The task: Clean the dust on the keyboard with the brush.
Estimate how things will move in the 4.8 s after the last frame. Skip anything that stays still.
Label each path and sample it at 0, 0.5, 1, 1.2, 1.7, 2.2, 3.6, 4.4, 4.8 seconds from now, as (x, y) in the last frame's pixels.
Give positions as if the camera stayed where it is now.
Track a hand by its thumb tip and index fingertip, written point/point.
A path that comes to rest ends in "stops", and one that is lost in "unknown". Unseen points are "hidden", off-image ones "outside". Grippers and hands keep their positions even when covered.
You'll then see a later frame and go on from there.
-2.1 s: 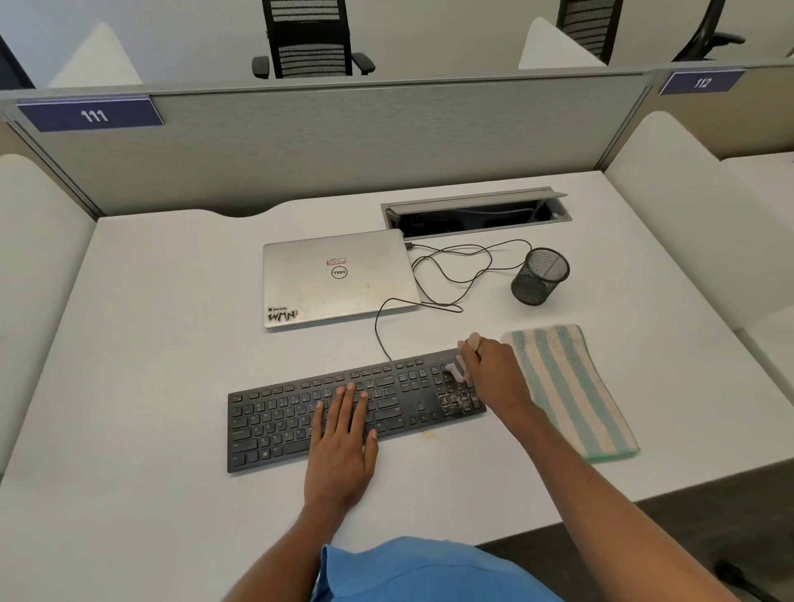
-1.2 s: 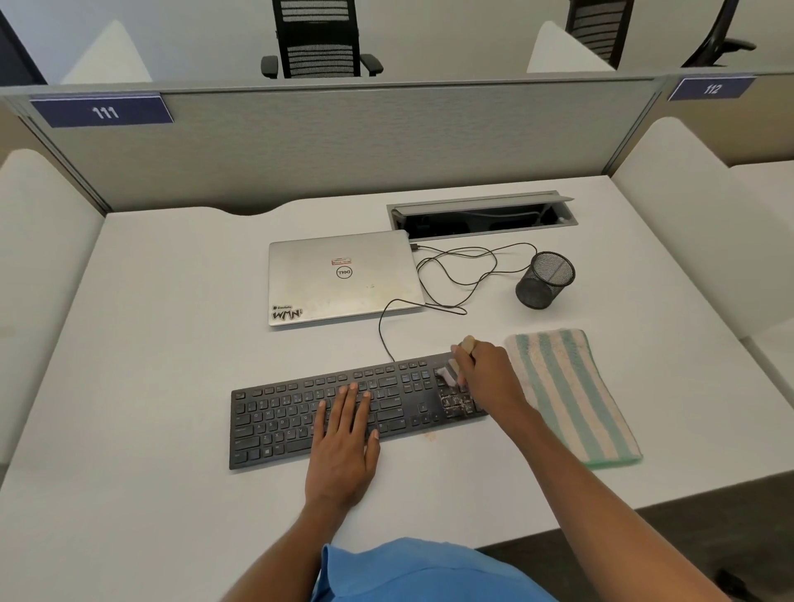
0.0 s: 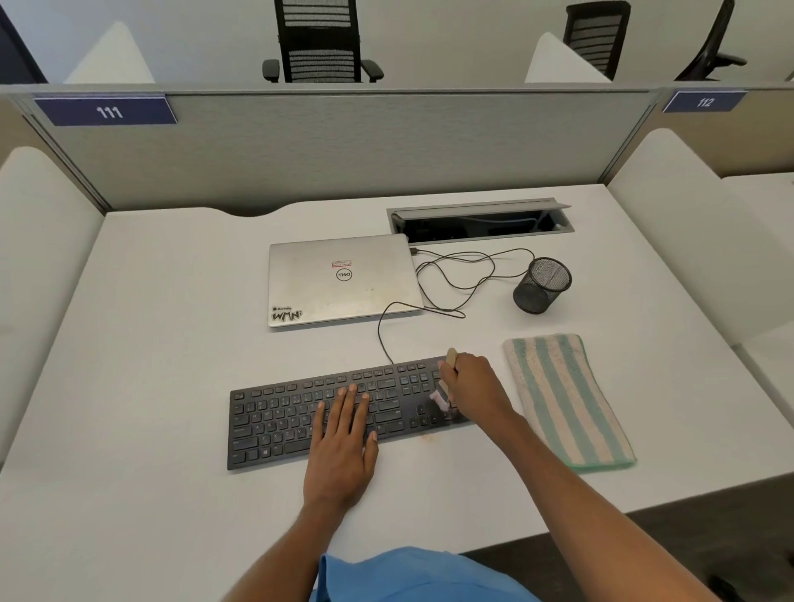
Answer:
small cleaning brush: (444, 385) (447, 380) (452, 382) (444, 381) (451, 387) (448, 392) (463, 389) (456, 393) (457, 395)
left hand: (370, 434)/(361, 396) (370, 433)/(361, 396) (371, 432)/(361, 396) (370, 432)/(361, 397) (371, 431)/(362, 395) (373, 430)/(363, 391) (338, 447)/(325, 410) stops
right hand: (445, 356)/(452, 383) (446, 364)/(454, 383) (452, 369)/(470, 384) (446, 370)/(464, 385) (452, 376)/(463, 392) (451, 378)/(467, 392) (464, 378)/(475, 396) (459, 370)/(465, 397) (459, 368)/(462, 396)

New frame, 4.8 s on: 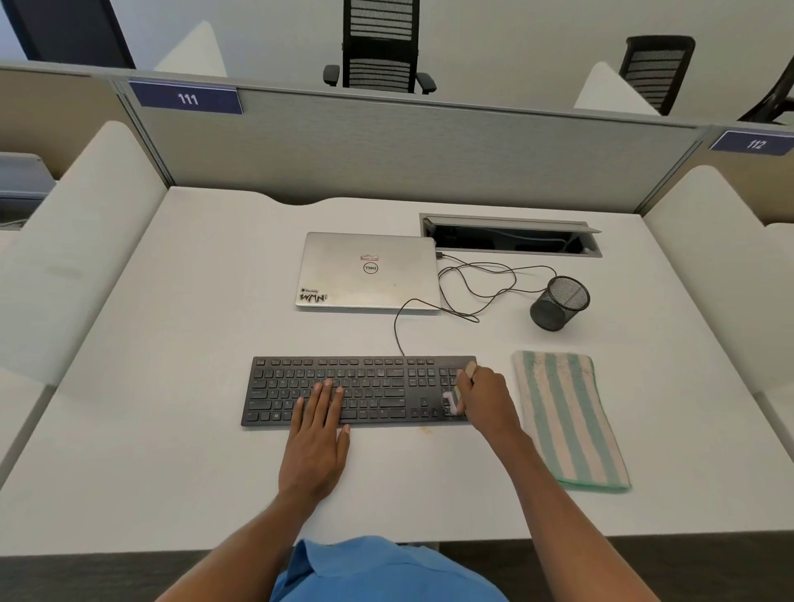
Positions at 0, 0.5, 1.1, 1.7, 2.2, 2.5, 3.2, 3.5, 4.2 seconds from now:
small cleaning brush: (459, 391) (448, 384) (449, 389) (461, 384) (470, 389) (472, 383) (481, 383) (478, 383) (436, 382)
right hand: (464, 366)/(463, 393) (455, 360)/(455, 387) (452, 372)/(452, 398) (464, 367)/(465, 393) (477, 372)/(475, 397) (478, 368)/(477, 395) (491, 364)/(485, 385) (485, 370)/(485, 397) (441, 376)/(450, 394)

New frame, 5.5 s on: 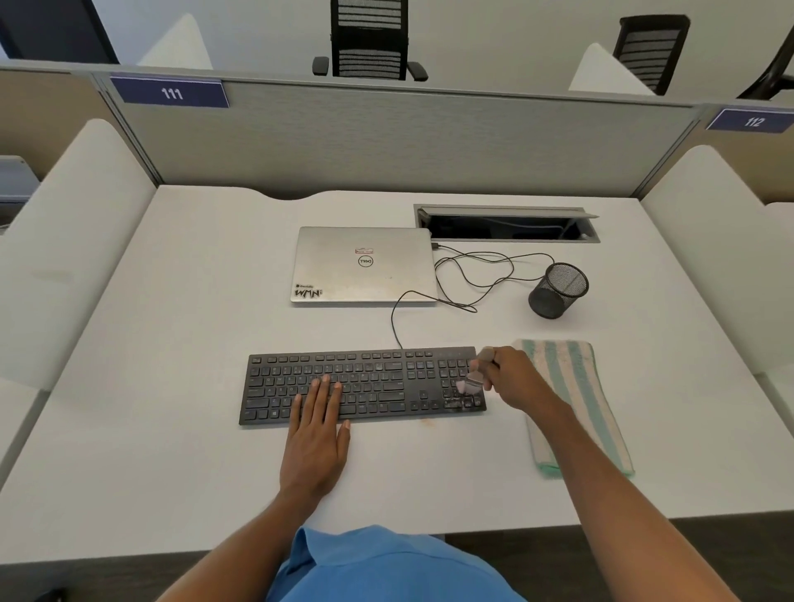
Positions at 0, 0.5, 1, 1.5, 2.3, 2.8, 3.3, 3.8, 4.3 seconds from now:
small cleaning brush: (475, 375) (494, 372) (494, 371) (492, 370) (496, 378) (498, 389) (490, 374) (482, 373) (484, 377)
right hand: (481, 363)/(479, 379) (497, 354)/(494, 374) (505, 354)/(500, 377) (505, 358)/(503, 382) (505, 365)/(502, 391) (508, 375)/(504, 399) (501, 361)/(494, 381) (491, 360)/(490, 383) (495, 368)/(485, 386)

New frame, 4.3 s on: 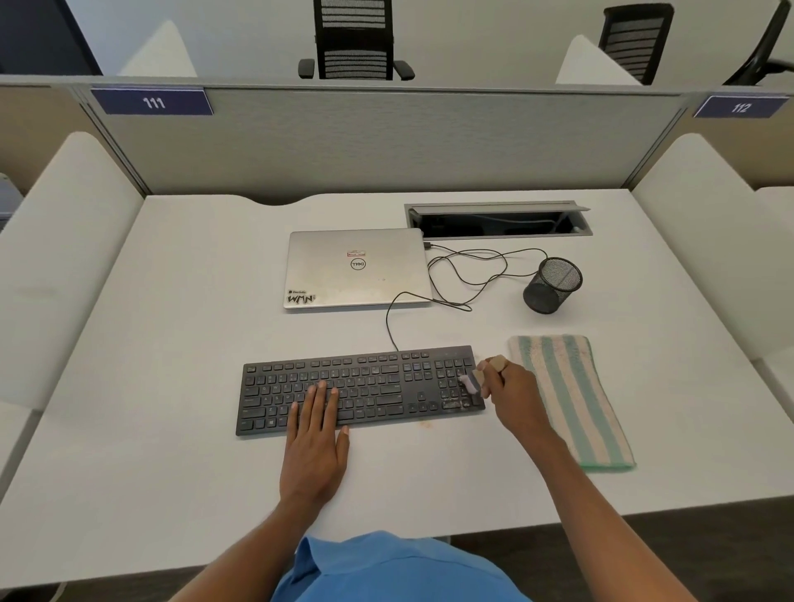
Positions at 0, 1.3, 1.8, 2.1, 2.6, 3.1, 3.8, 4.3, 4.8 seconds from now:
small cleaning brush: (480, 376) (484, 392) (479, 381) (481, 381) (465, 378) (465, 379) (456, 377) (446, 386) (432, 387)
right hand: (490, 366)/(482, 385) (494, 382)/(486, 402) (488, 373)/(482, 395) (491, 369)/(485, 391) (469, 367)/(468, 392) (473, 365)/(473, 392) (462, 365)/(463, 393) (451, 376)/(449, 397) (439, 377)/(437, 390)

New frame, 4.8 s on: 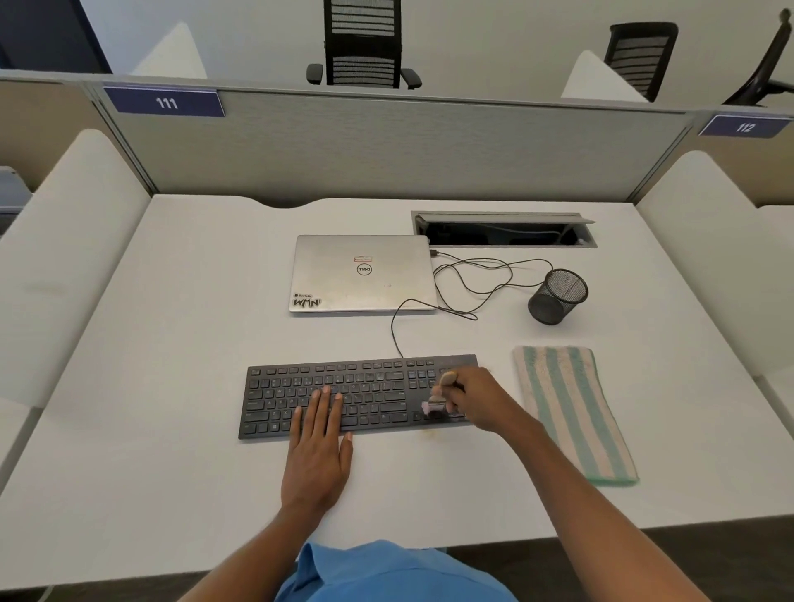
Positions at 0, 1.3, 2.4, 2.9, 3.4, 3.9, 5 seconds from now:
small cleaning brush: (438, 396) (469, 393) (472, 387) (473, 387) (475, 392) (478, 387) (483, 391)
right hand: (445, 386)/(443, 398) (472, 381)/(473, 395) (478, 365)/(479, 391) (480, 368)/(479, 391) (482, 381)/(485, 401) (484, 376)/(486, 394) (494, 377)/(488, 400)

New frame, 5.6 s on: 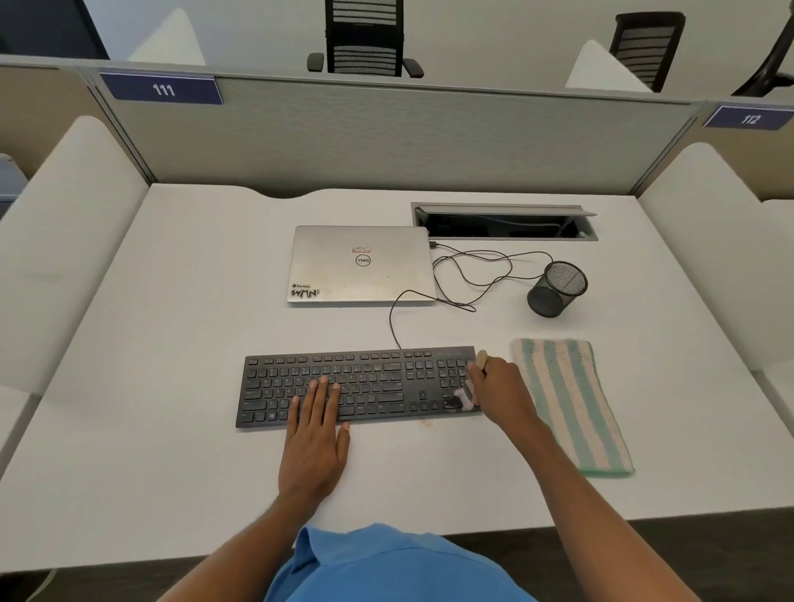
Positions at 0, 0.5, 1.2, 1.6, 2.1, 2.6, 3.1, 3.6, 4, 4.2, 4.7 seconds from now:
small cleaning brush: (470, 387) (441, 378) (464, 383) (443, 388) (449, 391) (447, 389) (469, 390) (473, 392) (475, 391) (486, 389) (485, 382)
right hand: (474, 359)/(476, 382) (454, 370)/(454, 388) (472, 374)/(470, 388) (454, 379)/(452, 392) (461, 384)/(459, 397) (460, 378)/(463, 392) (473, 376)/(478, 402) (477, 378)/(479, 404) (481, 380)/(484, 404) (495, 371)/(493, 397) (495, 365)/(492, 390)

